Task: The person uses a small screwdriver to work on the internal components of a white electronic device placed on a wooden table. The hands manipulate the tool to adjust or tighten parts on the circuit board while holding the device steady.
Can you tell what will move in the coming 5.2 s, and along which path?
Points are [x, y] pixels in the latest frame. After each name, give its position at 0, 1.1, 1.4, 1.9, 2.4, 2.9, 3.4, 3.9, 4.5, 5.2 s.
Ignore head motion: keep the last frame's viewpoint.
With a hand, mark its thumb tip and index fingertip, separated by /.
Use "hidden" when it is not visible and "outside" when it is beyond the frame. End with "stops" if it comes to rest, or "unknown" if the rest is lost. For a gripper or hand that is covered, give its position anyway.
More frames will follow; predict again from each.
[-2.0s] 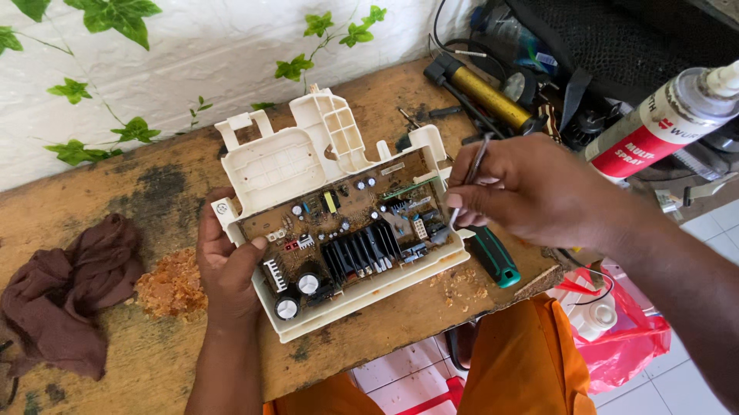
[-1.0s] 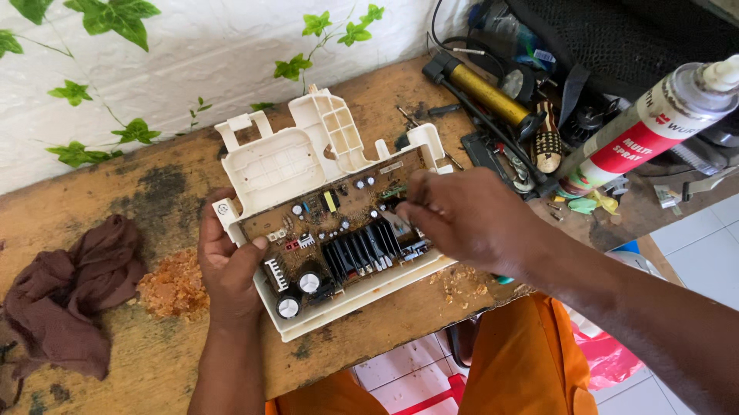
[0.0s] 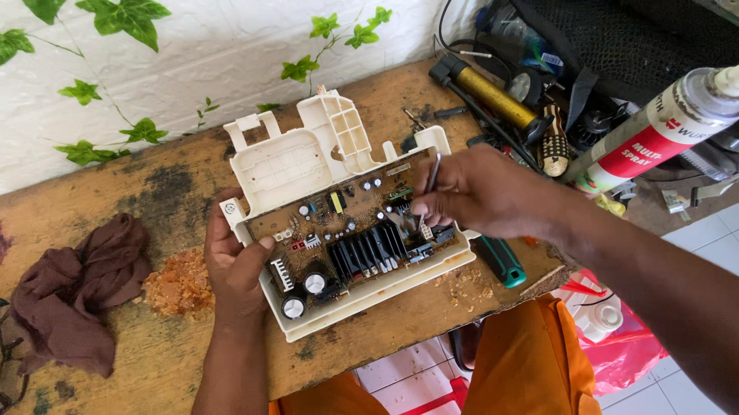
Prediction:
thin metal screwdriver tool: [428, 190] [443, 169] [404, 179] [462, 179] [483, 226] [479, 230] [474, 198] [499, 213] [487, 200] [479, 206]
right hand: [415, 210]/[429, 226] [411, 190]/[410, 201] [382, 192]/[387, 200] [433, 195]/[440, 208] [467, 240]/[470, 229] [477, 243]/[471, 241] [466, 213]/[461, 229] [482, 231]/[482, 244] [471, 216]/[473, 235] [470, 217]/[466, 239]

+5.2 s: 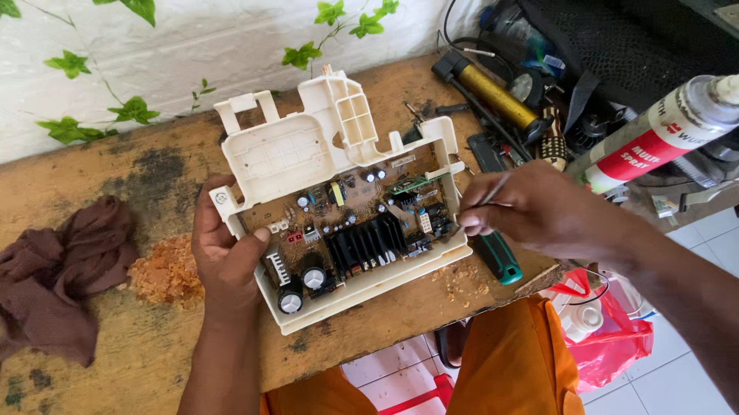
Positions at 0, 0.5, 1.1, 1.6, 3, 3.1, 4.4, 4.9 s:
thin metal screwdriver tool: [480, 203] [466, 228] [463, 223] [465, 205] [511, 205] [521, 205] [495, 229] [487, 198]
right hand: [471, 213]/[466, 235] [457, 237]/[451, 238] [460, 230]/[455, 236] [456, 207]/[451, 216] [498, 220]/[495, 236] [504, 221]/[499, 232] [471, 240]/[472, 239] [476, 211]/[482, 239]

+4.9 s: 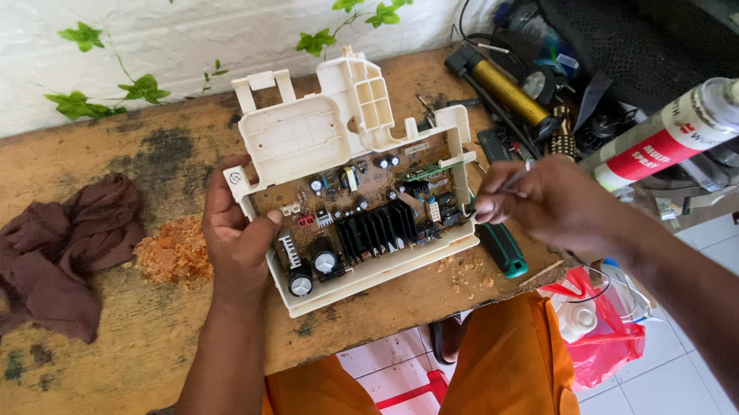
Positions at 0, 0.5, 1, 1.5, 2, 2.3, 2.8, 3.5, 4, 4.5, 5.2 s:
thin metal screwdriver tool: [499, 190] [510, 187] [484, 214] [517, 200] [453, 258] [449, 256] [457, 260] [473, 228] [530, 193] [497, 181] [486, 190]
left hand: [276, 217]/[247, 163] [277, 216]/[251, 164] [277, 215]/[250, 163] [277, 217]/[249, 157] [283, 216]/[258, 165] [285, 230]/[256, 154] [291, 209]/[249, 162] [281, 208]/[259, 158] [279, 210]/[254, 159] [281, 209]/[257, 161] [288, 205]/[244, 158]
right hand: [487, 203]/[492, 231] [502, 189]/[496, 205] [484, 222]/[477, 225] [503, 202]/[486, 207] [446, 253]/[434, 255] [436, 253]/[430, 254] [447, 257]/[438, 262] [488, 233]/[483, 232] [505, 207]/[495, 215] [484, 186]/[477, 195] [467, 205]/[460, 209]

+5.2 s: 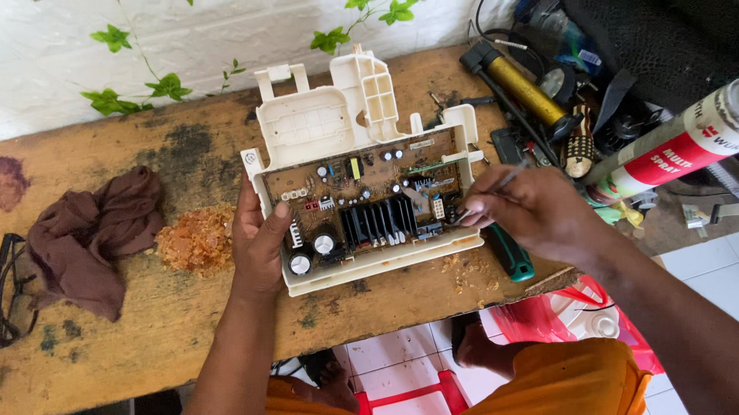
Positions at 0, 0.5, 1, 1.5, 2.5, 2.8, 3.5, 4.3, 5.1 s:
thin metal screwdriver tool: [492, 193] [508, 183] [503, 200] [498, 206] [506, 229] [522, 224] [528, 199] [517, 197] [507, 202]
right hand: [472, 207]/[465, 211] [500, 188]/[493, 205] [488, 211]/[482, 219] [476, 217]/[483, 213] [486, 227]/[493, 231] [501, 226]/[489, 228] [512, 198]/[501, 213] [499, 211]/[485, 215] [490, 221]/[483, 227]

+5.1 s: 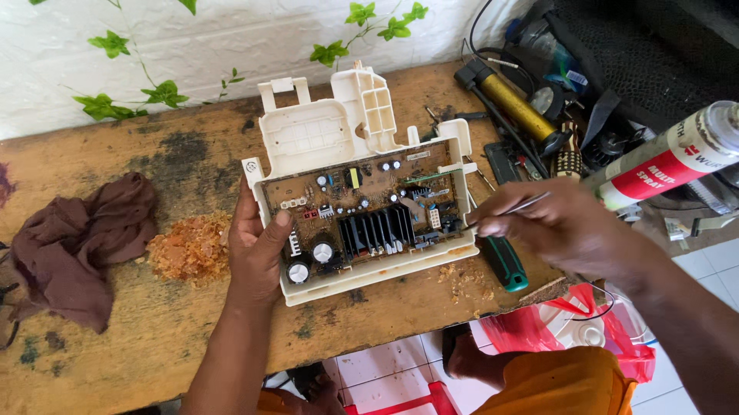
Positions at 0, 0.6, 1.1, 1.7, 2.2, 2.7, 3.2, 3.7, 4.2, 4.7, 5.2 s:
thin metal screwdriver tool: [503, 213] [466, 223] [517, 211] [499, 259] [521, 243] [504, 246] [525, 242] [514, 248] [520, 214] [499, 252] [534, 243]
right hand: [487, 231]/[480, 238] [460, 230]/[453, 235] [502, 231]/[485, 239] [487, 272]/[477, 263] [501, 254]/[494, 247] [494, 258]/[481, 252] [510, 254]/[500, 243] [501, 257]/[492, 252] [505, 226]/[497, 239] [493, 258]/[484, 254] [519, 260]/[517, 255]

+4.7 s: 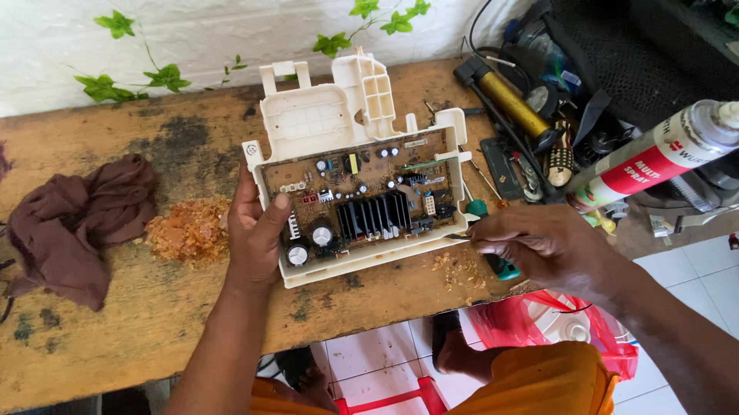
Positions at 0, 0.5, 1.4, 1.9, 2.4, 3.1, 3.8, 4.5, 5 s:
thin metal screwdriver tool: [491, 239] [525, 230] [516, 206] [550, 212] [496, 229] [499, 228] [527, 204] [454, 237] [430, 234]
right hand: [485, 244]/[477, 240] [510, 246]/[508, 240] [495, 215]/[485, 228] [528, 219]/[514, 224] [483, 239]/[479, 231] [484, 243]/[475, 239] [497, 224]/[494, 233] [436, 248]/[425, 246] [420, 240]/[411, 245]

